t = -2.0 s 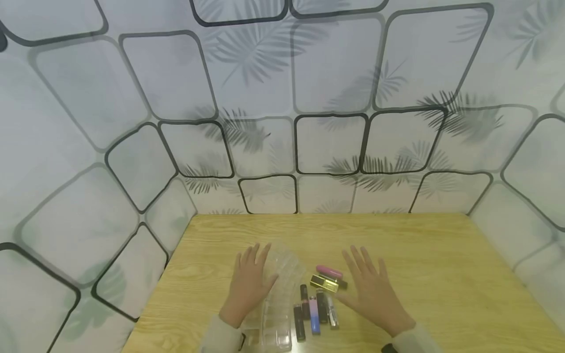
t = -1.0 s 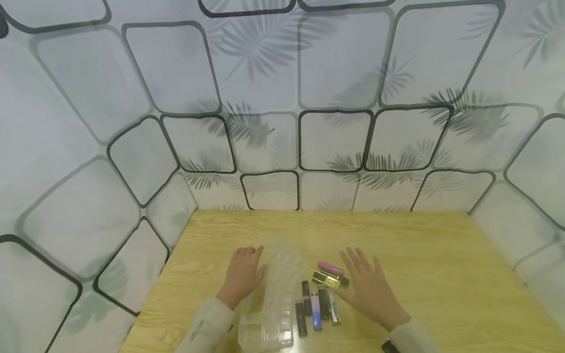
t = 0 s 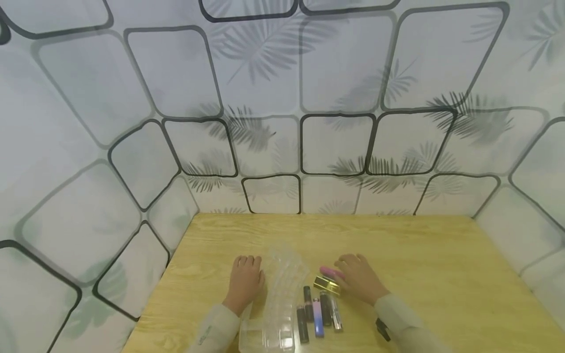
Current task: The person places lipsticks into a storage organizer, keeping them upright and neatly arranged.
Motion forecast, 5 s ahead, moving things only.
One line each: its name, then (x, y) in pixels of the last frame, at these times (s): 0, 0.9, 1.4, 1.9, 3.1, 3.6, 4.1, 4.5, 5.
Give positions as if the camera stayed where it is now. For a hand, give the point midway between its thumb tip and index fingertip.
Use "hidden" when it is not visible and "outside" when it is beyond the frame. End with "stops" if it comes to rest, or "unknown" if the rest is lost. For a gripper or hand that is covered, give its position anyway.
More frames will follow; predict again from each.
pink lipstick: (331, 273) (331, 273) (329, 271) (328, 271) (329, 264) (329, 261) (329, 255) (323, 250) (312, 244)
right hand: (333, 269) (329, 272) (330, 272) (329, 271) (330, 267) (332, 265) (330, 258) (324, 253) (311, 246)

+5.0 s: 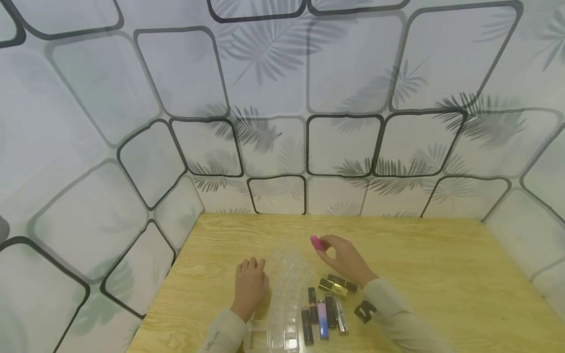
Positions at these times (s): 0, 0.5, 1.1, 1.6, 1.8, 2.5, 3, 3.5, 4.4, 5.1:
pink lipstick: (318, 245) (305, 243) (299, 245) (297, 249) (297, 250) (298, 253) stops
right hand: (316, 248) (303, 246) (297, 251) (295, 254) (295, 255) (297, 256) (297, 257) (298, 258) (313, 260) (336, 272)

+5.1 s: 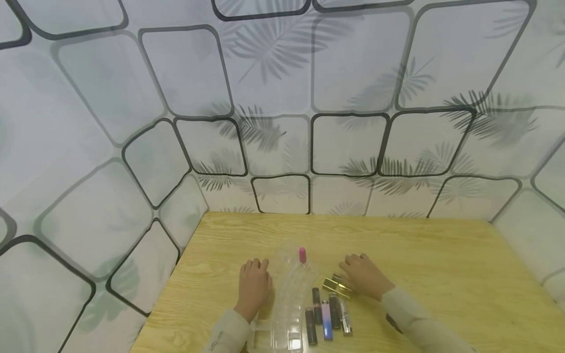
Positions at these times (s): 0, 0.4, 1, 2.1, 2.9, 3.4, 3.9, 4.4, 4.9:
round black lipstick: (342, 280) (342, 280) (342, 280) (343, 274) (340, 273) (336, 273) (323, 271) (303, 262) (298, 258)
right hand: (341, 273) (346, 276) (346, 276) (344, 275) (342, 273) (336, 273) (321, 273) (301, 264) (297, 260)

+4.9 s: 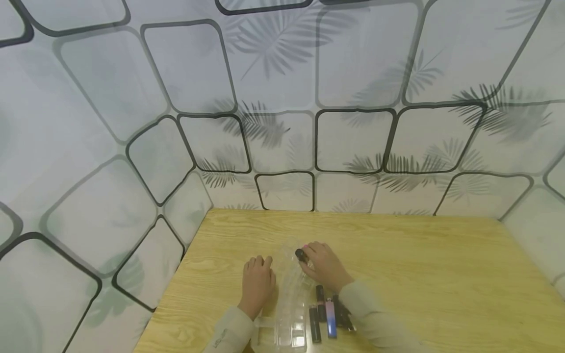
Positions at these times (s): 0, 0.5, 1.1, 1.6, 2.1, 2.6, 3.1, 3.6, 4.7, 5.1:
right hand: (300, 258) (300, 258) (300, 261) (301, 262) (304, 261) (312, 265) (329, 272) (339, 282) stops

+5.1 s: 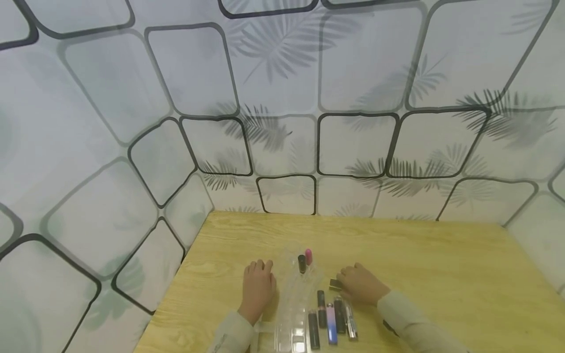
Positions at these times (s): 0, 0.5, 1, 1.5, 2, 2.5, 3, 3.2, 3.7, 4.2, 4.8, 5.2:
square gold lipstick: (337, 285) (337, 286) (337, 285) (333, 280) (326, 279) (315, 275) (306, 270) (304, 269) (304, 262) (299, 264) (296, 267) (296, 268)
right hand: (341, 288) (341, 288) (341, 287) (338, 282) (330, 281) (316, 277) (302, 271) (302, 269) (303, 268) (298, 273) stops

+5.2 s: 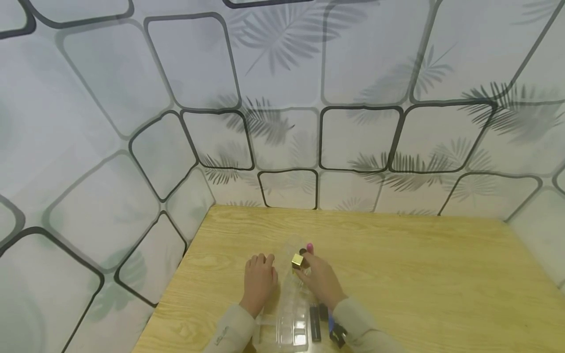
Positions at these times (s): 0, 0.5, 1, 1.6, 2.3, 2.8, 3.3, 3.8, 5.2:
right hand: (297, 266) (298, 270) (296, 271) (299, 271) (307, 275) (319, 284) (331, 294) (339, 302) (349, 308)

